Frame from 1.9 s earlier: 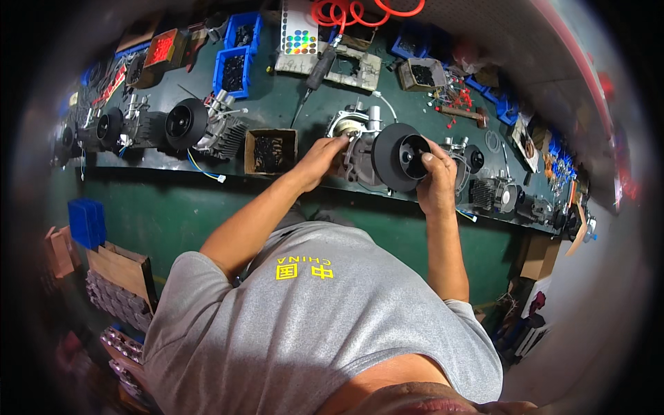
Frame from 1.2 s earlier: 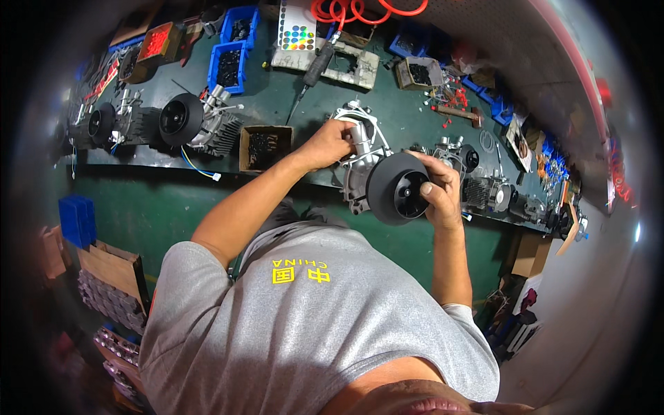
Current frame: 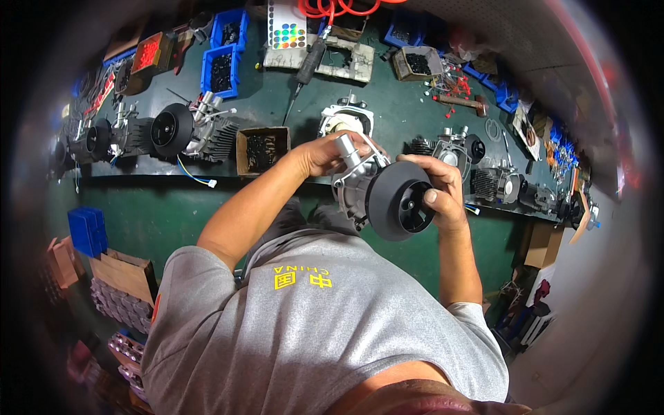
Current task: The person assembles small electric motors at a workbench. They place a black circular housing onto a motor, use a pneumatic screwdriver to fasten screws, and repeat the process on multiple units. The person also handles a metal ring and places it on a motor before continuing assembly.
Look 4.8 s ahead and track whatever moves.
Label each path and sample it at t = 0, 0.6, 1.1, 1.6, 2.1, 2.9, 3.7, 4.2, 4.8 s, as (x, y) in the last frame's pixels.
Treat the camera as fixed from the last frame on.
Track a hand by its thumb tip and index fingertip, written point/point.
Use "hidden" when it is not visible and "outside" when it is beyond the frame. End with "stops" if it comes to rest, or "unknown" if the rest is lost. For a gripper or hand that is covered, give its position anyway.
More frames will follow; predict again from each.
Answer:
black circular fan housing with aluminium base: (386, 195) (390, 191) (397, 193) (400, 196) (406, 200) (435, 169) (443, 117) (395, 108) (387, 120)
thin grey metal gasket ring: (355, 178) (356, 182) (355, 189) (359, 194) (362, 196) (380, 179) (389, 161) (336, 185) (328, 151)
left hand: (367, 151)/(379, 153) (371, 144)/(380, 149) (371, 153)/(379, 154) (372, 160)/(382, 160) (380, 158)/(383, 161) (366, 154)/(366, 157) (364, 161)/(349, 160) (315, 162)/(318, 155) (307, 129)/(312, 124)
right hand: (428, 197)/(402, 159) (431, 190)/(406, 155) (443, 184)/(409, 154) (443, 188)/(411, 160) (451, 192)/(416, 161) (482, 167)/(454, 143) (482, 126)/(473, 110) (412, 107)/(409, 105) (398, 131)/(410, 126)

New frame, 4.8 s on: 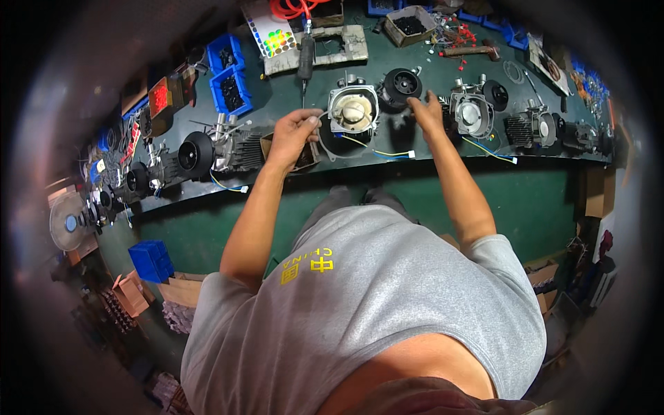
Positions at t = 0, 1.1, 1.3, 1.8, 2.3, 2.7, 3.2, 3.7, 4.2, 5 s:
thin grey metal gasket ring: (343, 134) (339, 101) (350, 107) (353, 109) stops
left hand: (316, 119)/(321, 113) (325, 122)/(328, 126) (328, 124)/(330, 127) (332, 122)/(331, 124) (332, 120)/(330, 120) (338, 133)/(331, 124) stops
right hand: (411, 97)/(424, 89) (382, 129)/(382, 121) (377, 134)/(382, 123) (373, 131)/(380, 125) (373, 131)/(379, 126) (373, 131)/(379, 126) (374, 132)/(379, 126) (375, 132)/(380, 126) (374, 132)/(380, 126) (374, 98)/(381, 95)

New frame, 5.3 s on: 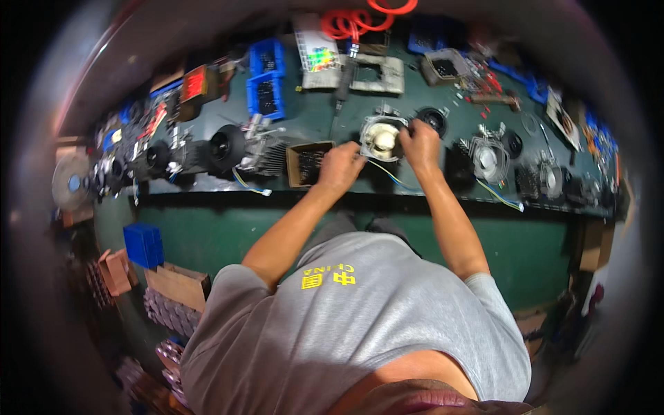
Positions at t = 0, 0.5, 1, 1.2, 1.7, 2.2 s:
left hand: (364, 159)/(359, 151) (361, 158)/(356, 151) (361, 159)/(357, 151) (360, 172)/(357, 165) (294, 264)/(291, 268) (277, 247)/(276, 247)
right hand: (404, 129)/(411, 129) (403, 129)/(409, 130) (405, 133)/(413, 131) (420, 144)/(424, 139) (398, 143)/(398, 141) (340, 187)/(343, 186)

